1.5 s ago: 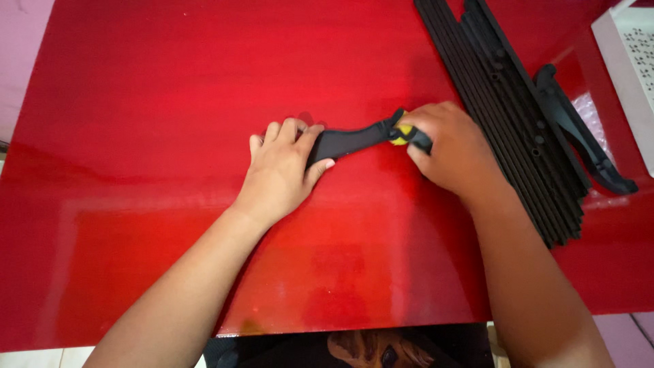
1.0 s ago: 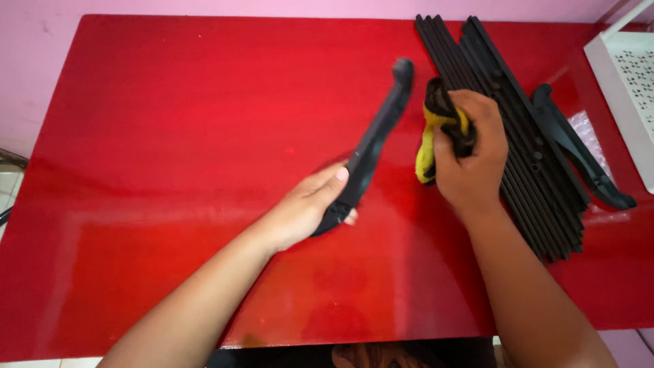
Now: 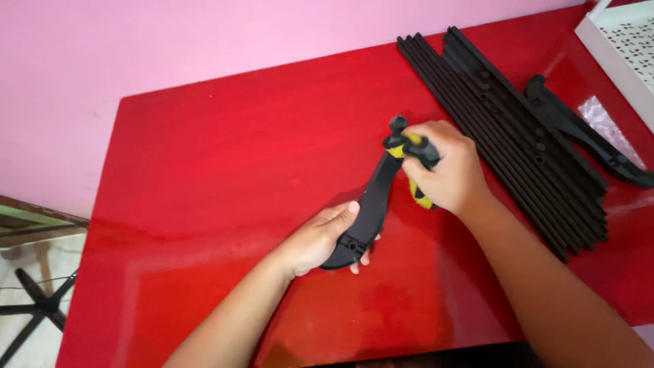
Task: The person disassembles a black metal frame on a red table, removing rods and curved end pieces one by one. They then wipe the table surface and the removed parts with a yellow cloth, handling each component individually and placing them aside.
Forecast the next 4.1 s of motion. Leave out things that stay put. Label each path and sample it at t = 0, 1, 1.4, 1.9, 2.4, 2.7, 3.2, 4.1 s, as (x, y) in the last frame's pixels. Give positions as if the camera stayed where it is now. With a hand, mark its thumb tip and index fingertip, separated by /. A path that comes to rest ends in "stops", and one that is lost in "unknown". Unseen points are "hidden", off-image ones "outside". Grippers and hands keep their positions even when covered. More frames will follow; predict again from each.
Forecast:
curved black plastic end piece: (375, 199) (362, 179) (334, 160) (278, 141) (265, 133) (260, 141) (290, 155) (285, 146)
yellow and gray cloth: (416, 158) (376, 176) (356, 202) (336, 226) (411, 170) (439, 168) stops
left hand: (352, 199)/(375, 223) (338, 186)/(368, 201) (314, 178)/(343, 176) (271, 162)/(305, 149) (252, 153)/(287, 151) (253, 155)/(267, 156) (309, 170)/(301, 150) (281, 160)/(261, 167)
right hand: (408, 157)/(405, 135) (379, 196)/(363, 164) (356, 220)/(338, 193) (348, 246)/(338, 235) (397, 157)/(399, 153) (480, 123)/(489, 111) (368, 193)/(370, 140) (407, 162)/(397, 129)

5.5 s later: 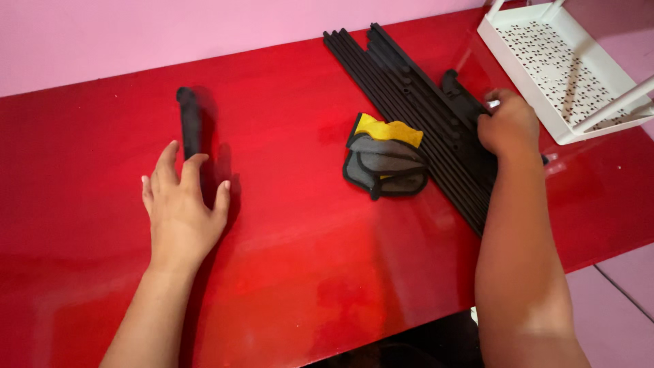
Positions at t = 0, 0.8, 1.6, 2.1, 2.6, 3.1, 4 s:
curved black plastic end piece: (480, 118) (366, 128) (286, 169) (273, 155) (285, 157) (293, 187) (296, 185)
yellow and gray cloth: (386, 158) (386, 158) (386, 158) (371, 155) (374, 104) (351, 141) (357, 148)
left hand: (224, 187)/(199, 158) (242, 195)/(230, 165) (262, 214)/(261, 178) (252, 206)/(244, 170) (257, 208)/(250, 172) (275, 227)/(262, 184) (281, 228)/(266, 184)
right hand: (486, 120)/(490, 99) (378, 116)/(375, 110) (348, 146)/(338, 145) (367, 195)/(368, 156) (380, 127)/(365, 96) (346, 156)/(336, 139) (359, 156)/(351, 147)

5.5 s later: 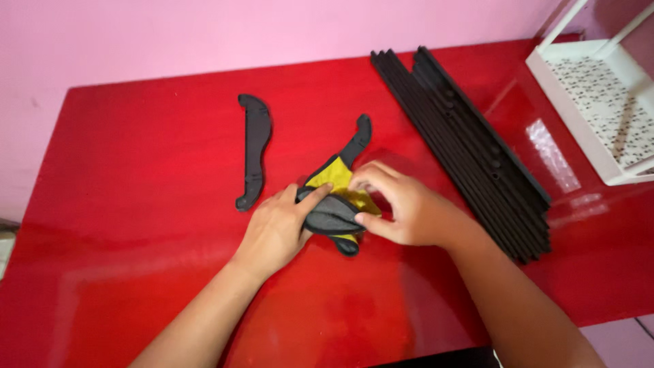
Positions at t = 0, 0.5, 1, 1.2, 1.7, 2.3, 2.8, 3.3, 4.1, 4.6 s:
curved black plastic end piece: (337, 174) (365, 131) (389, 103) (380, 106) (430, 121) (433, 109) (417, 114) (377, 111) (378, 113) (319, 146)
yellow and gray cloth: (335, 202) (355, 155) (346, 92) (328, 99) (357, 104) (355, 99) (366, 108) (416, 134) (413, 143) (373, 107)
left hand: (314, 226)/(329, 185) (339, 178)/(322, 160) (364, 110)/(364, 115) (351, 109)/(358, 118) (359, 106)/(373, 141) (342, 120)/(327, 92) (356, 143)/(357, 99) (382, 158)/(405, 122) (367, 141)/(394, 113) (339, 135)/(339, 95)
right hand: (363, 222)/(358, 193) (443, 169)/(458, 150) (433, 161)/(444, 142) (432, 163)/(444, 141) (511, 95)/(549, 71) (485, 101)/(475, 98) (460, 110)/(452, 104) (445, 120)/(437, 109) (448, 123)/(433, 112) (448, 193)/(448, 167)

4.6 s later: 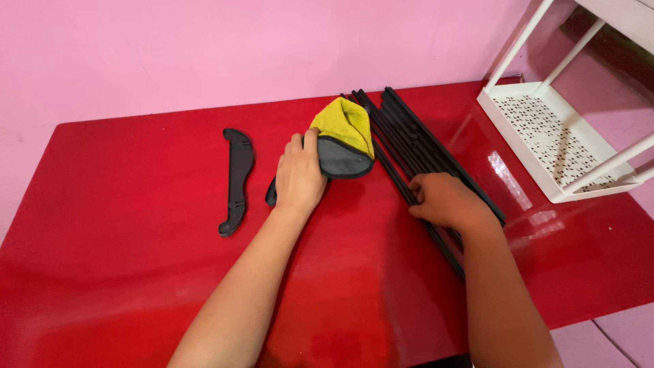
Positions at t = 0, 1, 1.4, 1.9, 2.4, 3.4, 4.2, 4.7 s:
yellow and gray cloth: (343, 140) (311, 118) (341, 132) (248, 96) (286, 86) (246, 81) (528, 64) (513, 71)
thin black rod: hidden (404, 158) (381, 136) (306, 140) (325, 132) (304, 143) (541, 51) (620, 28)
left hand: (314, 165)/(313, 131) (308, 151)/(301, 125) (330, 148)/(330, 127) (243, 107)/(246, 90) (279, 99)/(290, 92) (238, 90)/(263, 81) (468, 73)/(493, 43) (451, 84)/(479, 53)
right hand: (413, 213)/(412, 190) (410, 176)/(407, 152) (395, 174)/(385, 142) (356, 192)/(339, 163) (359, 183)/(350, 152) (348, 195)/(337, 171) outside outside/(637, 13)

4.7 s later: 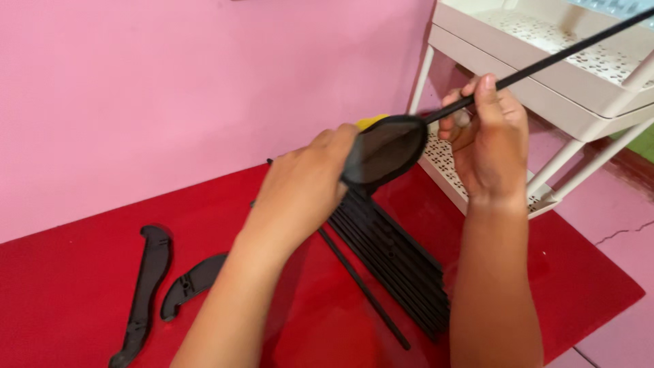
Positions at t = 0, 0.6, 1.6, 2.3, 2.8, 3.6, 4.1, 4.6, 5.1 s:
yellow and gray cloth: (383, 150) (427, 196) (494, 204) (472, 210) (473, 209) (432, 212) (456, 222) (457, 217) (426, 213)
thin black rod: (460, 104) (490, 157) (528, 185) (508, 187) (507, 184) (487, 192) (504, 195) (500, 194) (493, 193)
left hand: (333, 167)/(350, 138) (390, 210)/(396, 180) (467, 209)/(471, 191) (438, 212)/(444, 194) (434, 214)/(441, 192) (398, 226)/(403, 206) (419, 227)/(426, 205) (425, 216)/(435, 195) (381, 213)/(390, 201)
right hand: (492, 74)/(468, 93) (475, 155)/(452, 169) (558, 175)/(534, 176) (534, 178)/(505, 188) (531, 179)/(504, 188) (520, 181)/(489, 188) (538, 185)/(510, 193) (523, 187)/(498, 194) (528, 183)/(499, 191)

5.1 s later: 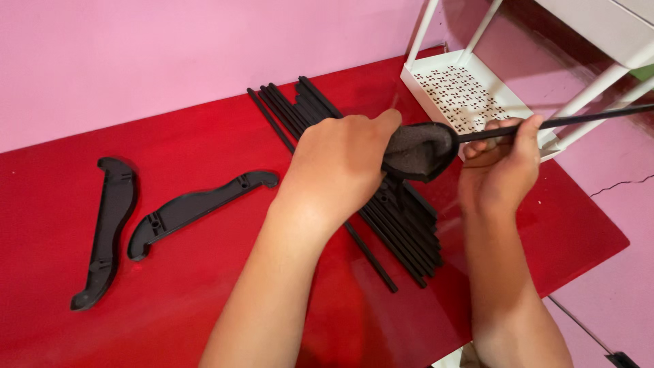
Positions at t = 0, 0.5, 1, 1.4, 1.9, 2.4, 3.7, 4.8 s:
yellow and gray cloth: (420, 151) (429, 154) (461, 157) (473, 167) (459, 164) (306, 181) (291, 191) (329, 174)
thin black rod: (501, 132) (494, 131) (508, 130) (518, 137) (507, 137) (386, 150) (128, 225) (142, 182)
left hand: (366, 150)/(378, 136) (385, 146)/(399, 132) (415, 153)/(434, 125) (425, 162)/(442, 133) (420, 156)/(431, 131) (281, 183)/(294, 159) (269, 201)/(273, 185) (281, 190)/(280, 156)
right hand: (545, 121)/(508, 130) (531, 114)/(499, 126) (530, 126)/(494, 134) (565, 122)/(526, 136) (537, 123)/(504, 137) (408, 135)/(408, 140) (344, 165)/(351, 172) (335, 184)/(330, 156)

